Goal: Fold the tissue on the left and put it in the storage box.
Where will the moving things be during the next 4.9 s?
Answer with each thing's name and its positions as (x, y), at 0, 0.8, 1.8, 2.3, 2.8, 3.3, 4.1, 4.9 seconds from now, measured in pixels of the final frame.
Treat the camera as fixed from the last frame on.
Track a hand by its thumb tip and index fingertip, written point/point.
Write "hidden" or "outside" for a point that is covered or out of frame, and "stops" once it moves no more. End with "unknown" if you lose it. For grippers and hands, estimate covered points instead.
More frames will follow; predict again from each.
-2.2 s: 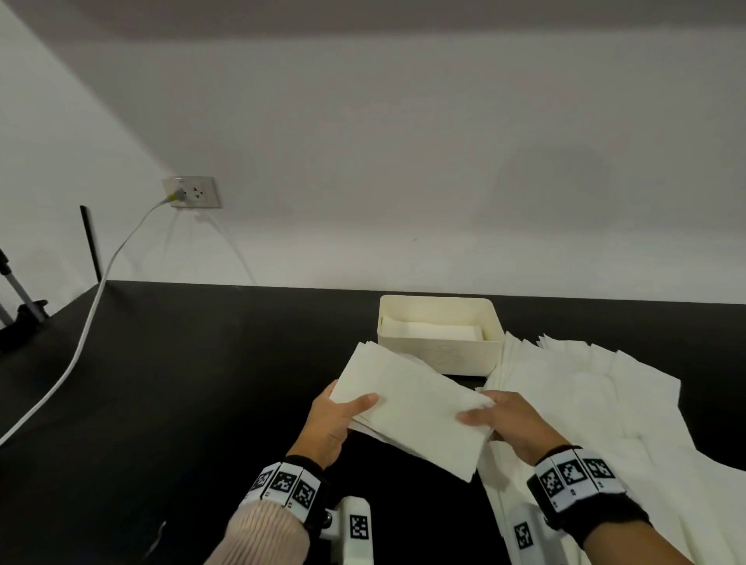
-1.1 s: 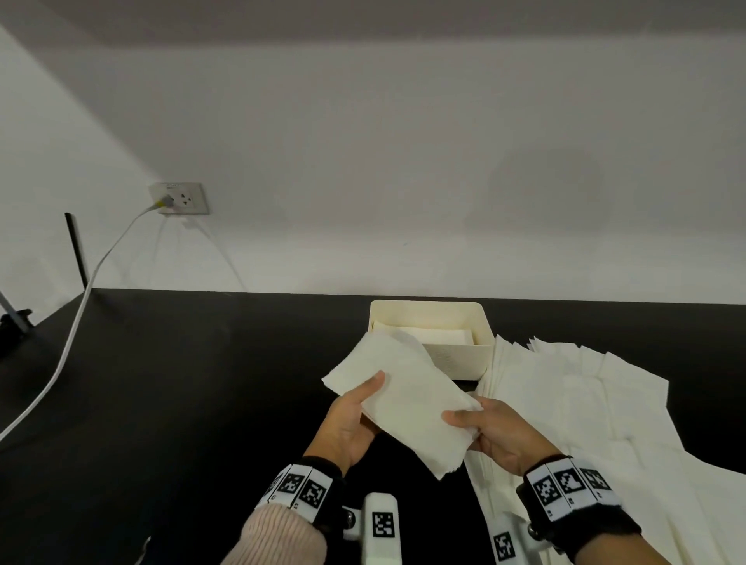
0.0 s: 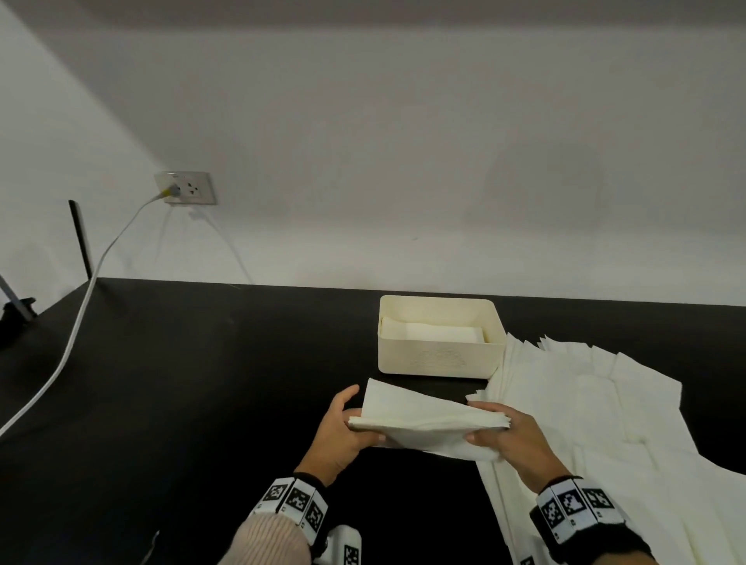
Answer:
white tissue stack: (427, 421) (426, 422) (426, 415) (426, 413) (425, 405) (424, 392) (412, 425) (424, 408)
left hand: (384, 436)/(361, 387) (393, 421)/(378, 395) (396, 418)/(384, 395) (397, 417)/(383, 391) (390, 409)/(379, 386) (419, 400)/(414, 381) (376, 422)/(369, 399) (392, 408)/(382, 388)
right hand: (465, 439)/(464, 406) (464, 438)/(461, 401) (460, 424)/(461, 408) (461, 424)/(467, 406) (462, 428)/(463, 413) (441, 377)/(447, 367) (461, 433)/(464, 416) (462, 418)/(467, 409)

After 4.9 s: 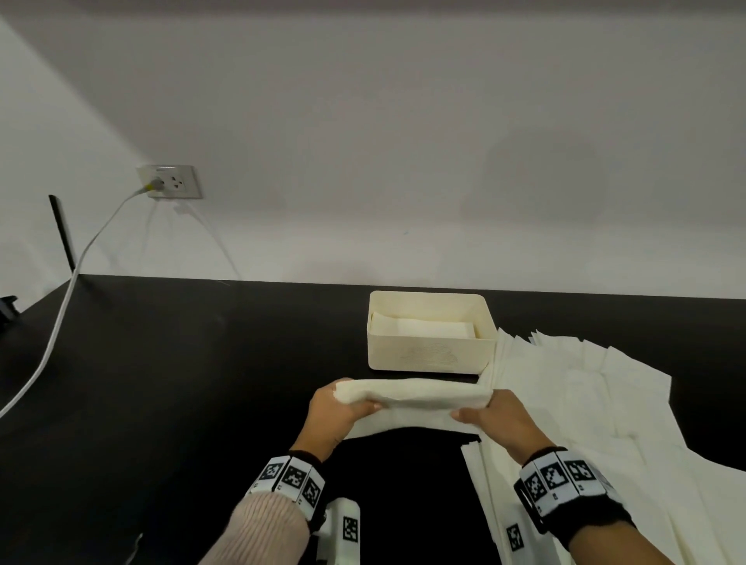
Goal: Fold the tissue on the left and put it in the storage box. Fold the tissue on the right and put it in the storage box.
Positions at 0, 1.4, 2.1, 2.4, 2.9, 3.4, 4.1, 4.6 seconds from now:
white tissue stack: (413, 405) (412, 376) (428, 311) (425, 326) (430, 326) stops
white tissue stack: hidden hidden hidden hidden hidden hidden (571, 550) (591, 551)
left hand: (380, 405)/(370, 385) (370, 368)/(353, 346) (390, 295)/(387, 296) (382, 311)/(379, 318) (391, 315)/(385, 313) (476, 376)/(467, 366) (550, 499)/(527, 484) (594, 517)/(542, 477)
right hand: (451, 414)/(456, 406) (464, 371)/(471, 349) (477, 305)/(460, 303) (463, 319)/(457, 322) (465, 310)/(460, 310) (552, 373)/(554, 363) (593, 530)/(625, 510) (630, 526)/(661, 515)

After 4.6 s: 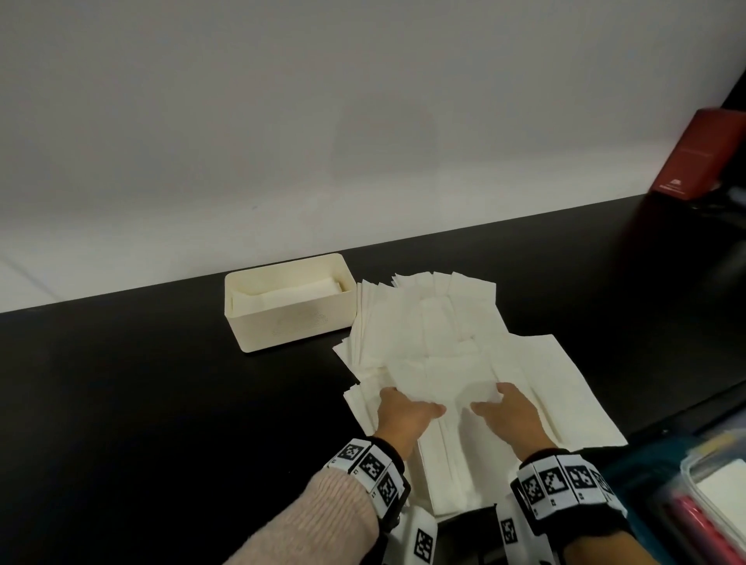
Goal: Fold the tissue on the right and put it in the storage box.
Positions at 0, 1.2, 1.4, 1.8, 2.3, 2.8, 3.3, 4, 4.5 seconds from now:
white tissue stack: (452, 433) (395, 402) (361, 365) (312, 343) (299, 364) (299, 365) (290, 383) (268, 336) (279, 372)
left hand: (448, 407)/(411, 392) (385, 368)/(389, 356) (351, 347)/(348, 330) (275, 369)/(263, 350) (269, 388)/(253, 370) (264, 386)/(250, 366) (255, 392)/(244, 375) (282, 335)/(273, 316) (236, 391)/(225, 372)
right hand: (473, 403)/(494, 387) (390, 368)/(405, 353) (392, 409)/(391, 390) (358, 339)/(361, 333) (338, 361)/(337, 346) (336, 369)/(335, 354) (334, 377)/(335, 367) (305, 374)/(305, 357) (319, 363)/(321, 354)

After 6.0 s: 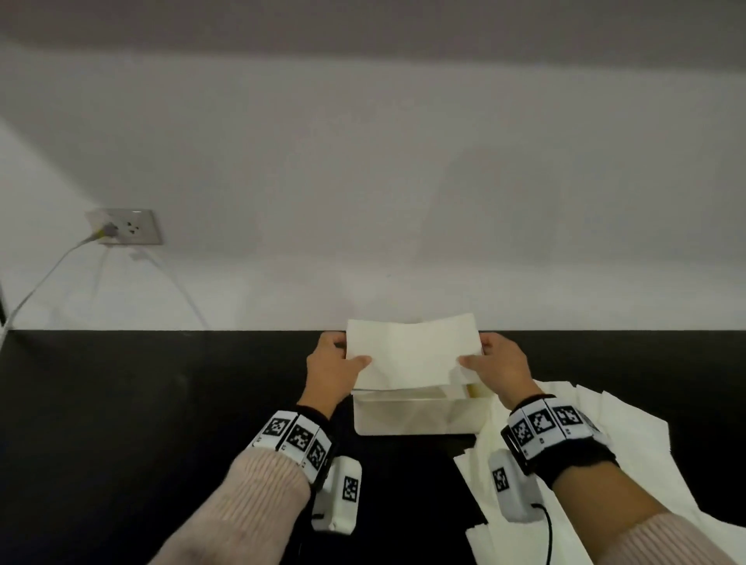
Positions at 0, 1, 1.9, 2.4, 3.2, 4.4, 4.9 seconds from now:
white tissue stack: (414, 353) (417, 381) (418, 381) (423, 379) (426, 400) stops
white tissue stack: hidden hidden hidden hidden outside outside (542, 546)
left hand: (366, 354)/(345, 336) (370, 365)/(370, 351) (374, 371)/(372, 369) (381, 367)/(377, 369) outside (560, 556)/(537, 519) (469, 523)/(453, 483)
right hand: (461, 357)/(469, 343) (454, 375)/(453, 379) (455, 370)/(455, 366) (462, 363)/(456, 364) outside outside/(564, 550) outside/(606, 556)

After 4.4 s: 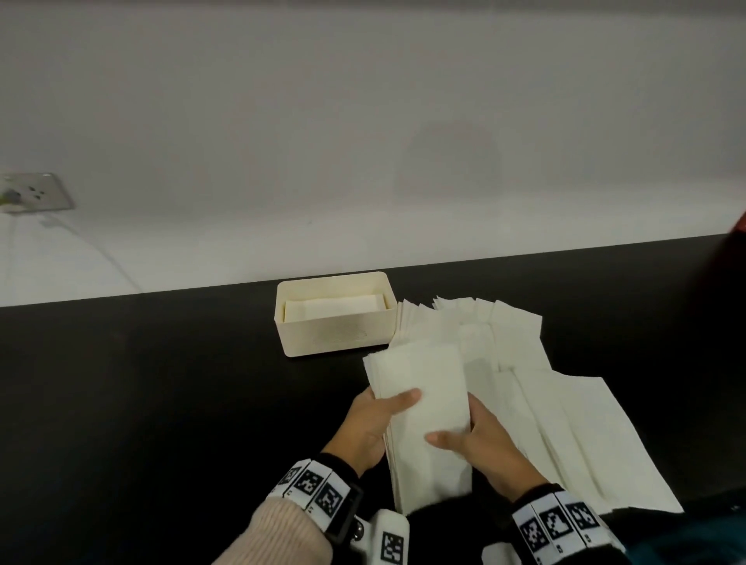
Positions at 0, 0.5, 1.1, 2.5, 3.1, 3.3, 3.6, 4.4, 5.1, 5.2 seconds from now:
white tissue stack: (424, 422) (407, 390) (381, 423) (370, 406) (360, 403) (353, 375) (338, 351) (331, 378) (324, 385) (323, 386)
left hand: (423, 395)/(416, 381) (358, 386)/(350, 364) (330, 434)/(331, 425) (334, 421)/(332, 399) (322, 414)/(317, 392) (335, 399)/(335, 382) (367, 362)/(356, 332) (313, 396)/(303, 381) (306, 403)/(301, 374) (305, 405)/(301, 378)
right hand: (425, 436)/(433, 397) (458, 408)/(459, 393) (428, 424)/(437, 422) (412, 422)/(417, 403) (409, 412)/(414, 401) (394, 366)/(397, 362) (358, 375)/(362, 343) (376, 388)/(381, 373) (378, 402)/(384, 382) (376, 405)/(384, 387)

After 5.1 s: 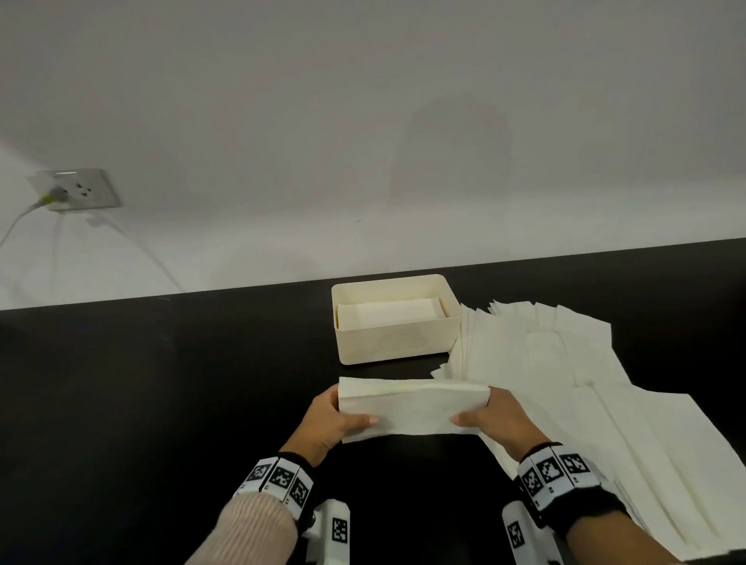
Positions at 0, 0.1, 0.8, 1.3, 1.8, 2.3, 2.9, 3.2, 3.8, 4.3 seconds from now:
white tissue stack: (413, 408) (409, 408) (410, 373) (416, 266) (402, 268) (399, 285) (407, 281) (442, 276) stops
white tissue stack: hidden hidden hidden hidden hidden hidden hidden (495, 342) (494, 357) (506, 354)
left hand: (377, 421)/(367, 387) (375, 422)/(366, 391) (373, 395)/(368, 373) (362, 298)/(354, 289) (346, 291)/(339, 277) (350, 310)/(352, 312) (358, 305)/(358, 311) (410, 288)/(409, 286) (475, 359)/(460, 361) (498, 359)/(492, 352)
right hand: (451, 419)/(454, 397) (448, 422)/(453, 401) (443, 397)/(449, 382) (446, 283)/(452, 255) (429, 286)/(416, 291) (432, 303)/(430, 309) (425, 296)/(421, 299) (478, 288)/(477, 281) (510, 369)/(522, 360) (511, 361)/(509, 362)

